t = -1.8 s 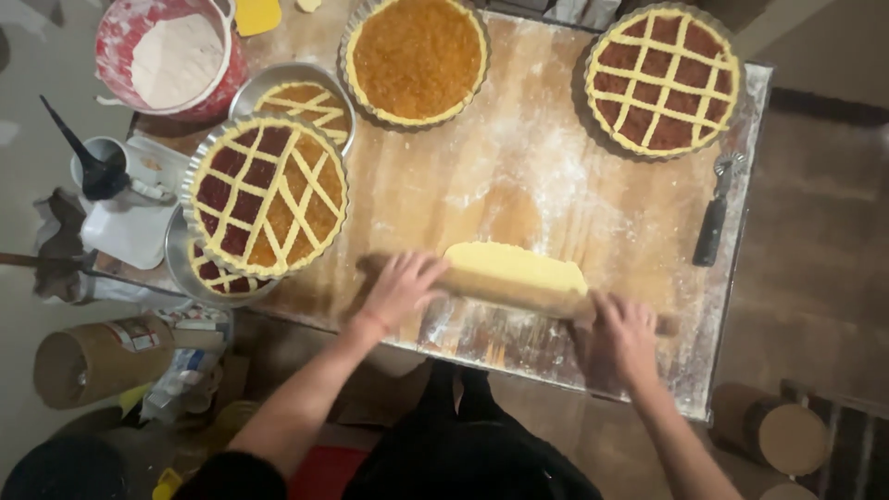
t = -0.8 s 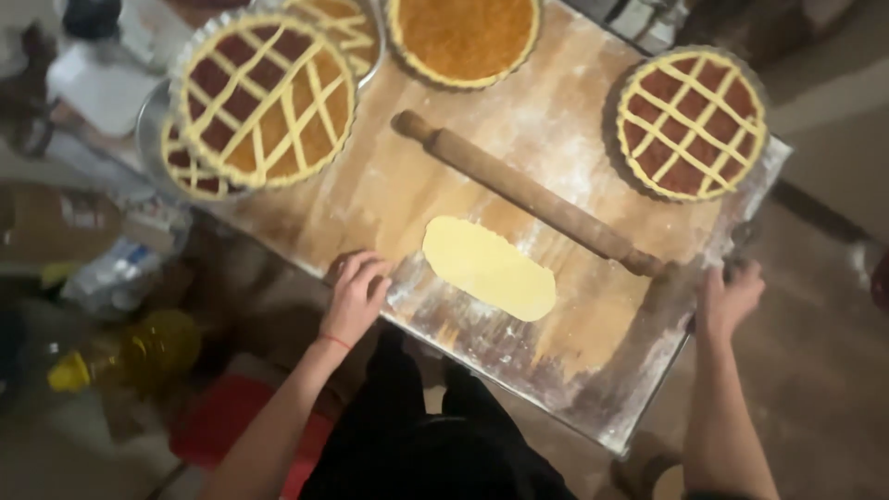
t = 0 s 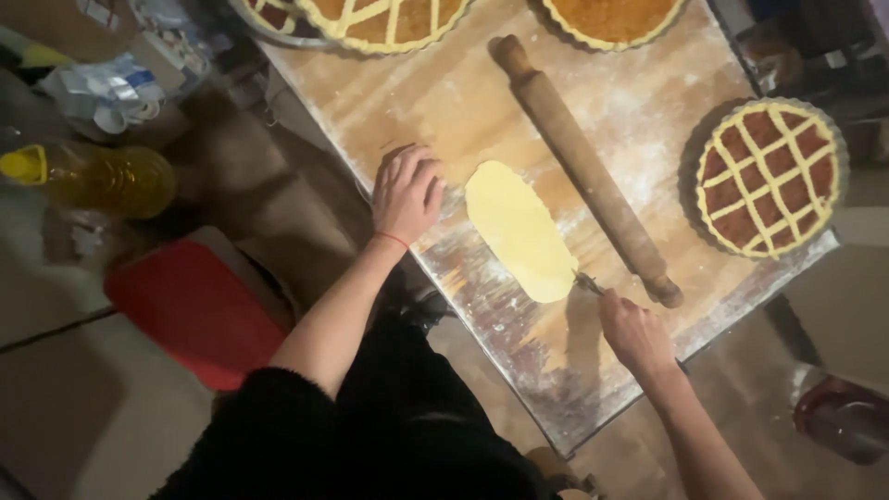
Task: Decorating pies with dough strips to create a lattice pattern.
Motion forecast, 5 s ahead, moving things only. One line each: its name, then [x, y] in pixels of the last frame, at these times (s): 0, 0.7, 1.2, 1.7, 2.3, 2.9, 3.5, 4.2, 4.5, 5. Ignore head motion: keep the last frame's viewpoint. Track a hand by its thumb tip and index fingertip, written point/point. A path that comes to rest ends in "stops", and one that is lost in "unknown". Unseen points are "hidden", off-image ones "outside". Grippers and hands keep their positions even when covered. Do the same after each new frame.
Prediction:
black-handled pastry wheel: [607, 294] [571, 248] [527, 187] [581, 257] [601, 290] [576, 256] [542, 212] [541, 169] [603, 296] [602, 290]
right hand: [604, 306]/[610, 305] [571, 250]/[580, 256] [531, 189]/[541, 195] [574, 213]/[580, 216] [594, 254]/[601, 257] [578, 256]/[588, 260] [546, 217]/[557, 219] [548, 173]/[554, 177] [588, 238]/[599, 242] [593, 253]/[602, 258]

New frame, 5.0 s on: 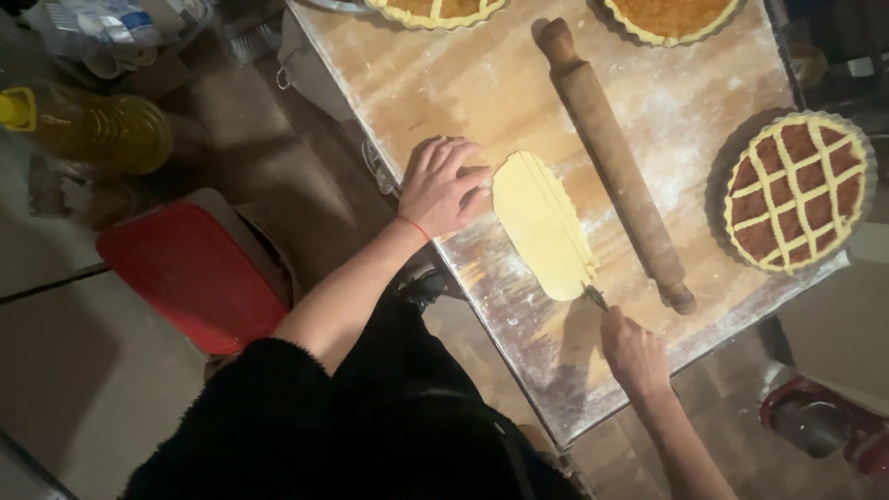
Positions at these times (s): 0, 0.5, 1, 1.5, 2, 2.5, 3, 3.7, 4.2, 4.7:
black-handled pastry wheel: [610, 317] [588, 276] [568, 240] [532, 175] [608, 322] [602, 321] [578, 271] [535, 190] [593, 290] [592, 322]
right hand: [601, 280]/[608, 285] [584, 277]/[591, 281] [564, 243]/[574, 248] [529, 174]/[539, 181] [605, 311]/[613, 316] [596, 309]/[604, 314] [572, 276]/[581, 280] [533, 194]/[543, 200] [586, 271]/[591, 277] [585, 294]/[591, 298]

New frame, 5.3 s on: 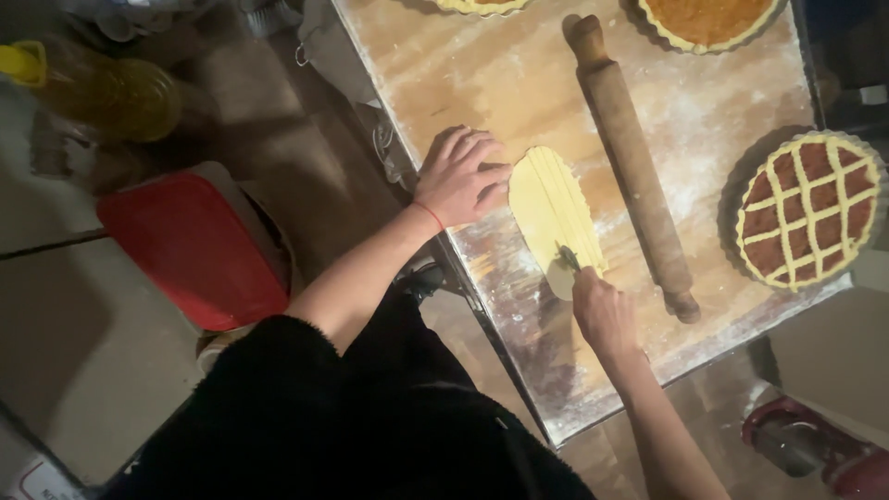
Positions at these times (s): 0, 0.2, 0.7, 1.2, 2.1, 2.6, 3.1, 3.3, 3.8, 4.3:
black-handled pastry wheel: [583, 278] [577, 260] [551, 195] [600, 273] [583, 283] [564, 247] [534, 182] [539, 159] [597, 328] [581, 299]
right hand: [579, 282]/[587, 287] [571, 265]/[580, 271] [546, 200]/[556, 206] [593, 274]/[600, 274] [577, 289]/[585, 294] [557, 250]/[567, 257] [528, 182]/[538, 188] [537, 170]/[544, 175] [590, 334]/[599, 337] [574, 304]/[582, 308]

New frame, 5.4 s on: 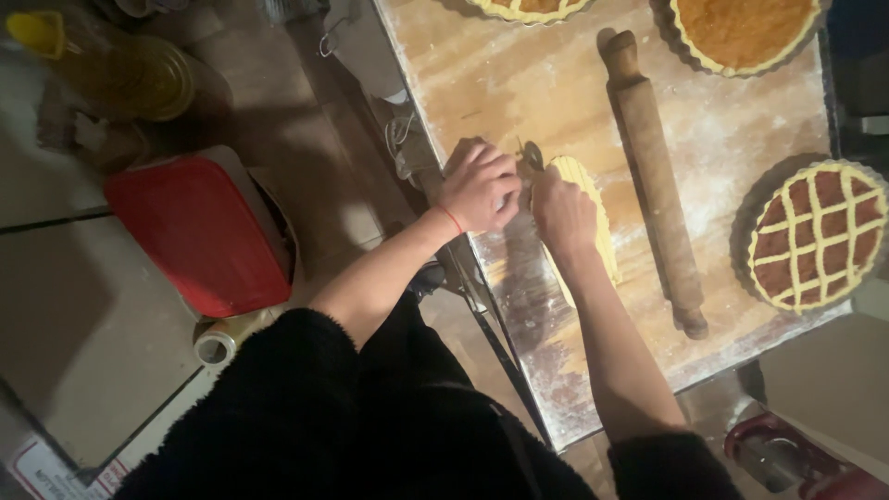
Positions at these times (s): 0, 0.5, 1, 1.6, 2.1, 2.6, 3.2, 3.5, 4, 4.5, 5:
wooden rolling pin: [657, 185] [657, 185] [669, 202] [720, 252] stops
black-handled pastry wheel: [546, 178] [638, 359] [612, 381] stops
wide dough edge trimming: hidden hidden hidden hidden hidden hidden hidden hidden [597, 279] [572, 260] [596, 290]
left hand: [515, 196]/[511, 193] [518, 191]/[512, 194] [517, 189]/[516, 184] [543, 141]/[551, 135] [591, 135]/[594, 134] [588, 132]/[592, 129] [577, 156]/[578, 155] [526, 192]/[529, 192] [513, 240]/[514, 244] [531, 250]/[530, 262] [562, 304]/[561, 300]
right hand: [542, 185]/[550, 191] [643, 345]/[636, 345] [660, 290]/[703, 268] [685, 302]/[709, 287] [614, 194]/[622, 185] [606, 203]/[614, 195] [680, 307]/[690, 292] [568, 335]/[580, 320] [572, 305]/[584, 304] [550, 305]/[568, 293] [593, 281]/[560, 264]

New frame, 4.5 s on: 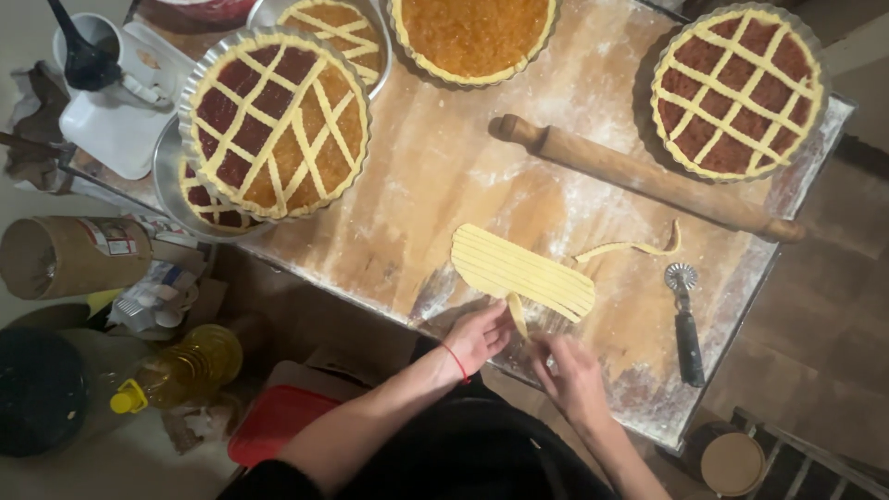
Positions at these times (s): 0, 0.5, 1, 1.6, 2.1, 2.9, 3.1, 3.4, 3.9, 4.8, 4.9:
wooden rolling pin: [649, 179] [649, 179] [649, 179] [649, 179] [649, 176] [656, 163] [648, 152] stops
orange jam pie in fluted tin: [472, 21] [472, 21] [472, 21] [472, 21] outside [474, 114] [470, 116] [468, 125] stops
wide dough edge trimming: [517, 311] [539, 339] [657, 226] stops
long crimped dough strip: hidden hidden hidden hidden hidden hidden hidden hidden [577, 260] [472, 123] [470, 127]
left hand: [500, 303]/[510, 308] [538, 352]/[538, 345] [465, 239]/[467, 230] [464, 104]/[462, 82] [475, 92]/[478, 91] [462, 212]/[469, 204] [461, 218]/[469, 210] [466, 219]/[476, 207] [569, 271]/[579, 256] [415, 87]/[414, 83] [407, 89]/[405, 86]
right hand: [534, 355]/[538, 336] [546, 313]/[517, 312] [655, 245]/[671, 228] [569, 114]/[576, 85] [575, 176]/[579, 135] [595, 114]/[619, 65] [609, 172]/[616, 149] [598, 278]/[605, 277] [581, 266]/[590, 263] [530, 156]/[517, 142] [531, 148]/[519, 135]

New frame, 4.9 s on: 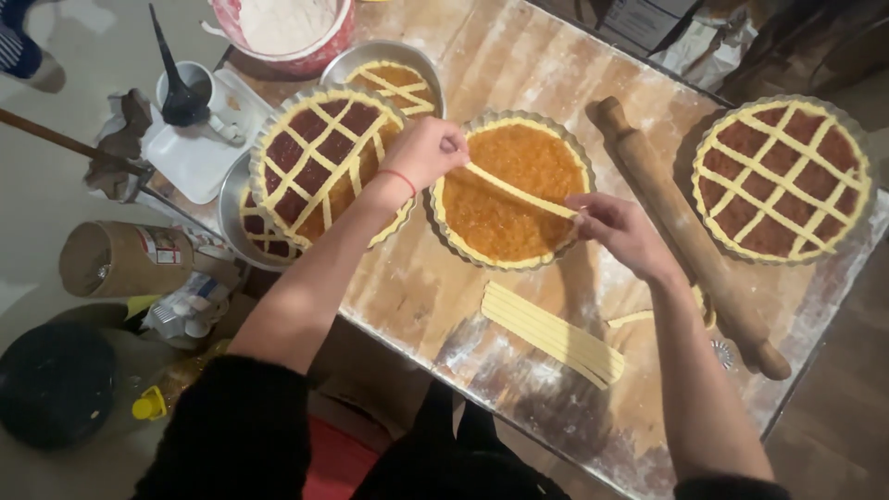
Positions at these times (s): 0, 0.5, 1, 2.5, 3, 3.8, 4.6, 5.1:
long crimped dough strip: hidden hidden hidden hidden [613, 349] [557, 263] [499, 229] [502, 230]
left hand: [464, 156]/[463, 153] [455, 151]/[456, 159] [443, 147]/[449, 149] [582, 225]/[599, 209] [613, 337]/[621, 329] [576, 245]/[584, 236] [438, 197]/[442, 199] [477, 208]/[483, 198]
right hand: [577, 218]/[566, 204] [571, 209]/[571, 199] [584, 217]/[587, 198] [660, 314]/[664, 309] [622, 359]/[633, 358] [536, 288]/[531, 272] [557, 256]/[556, 239] [569, 256]/[568, 238]

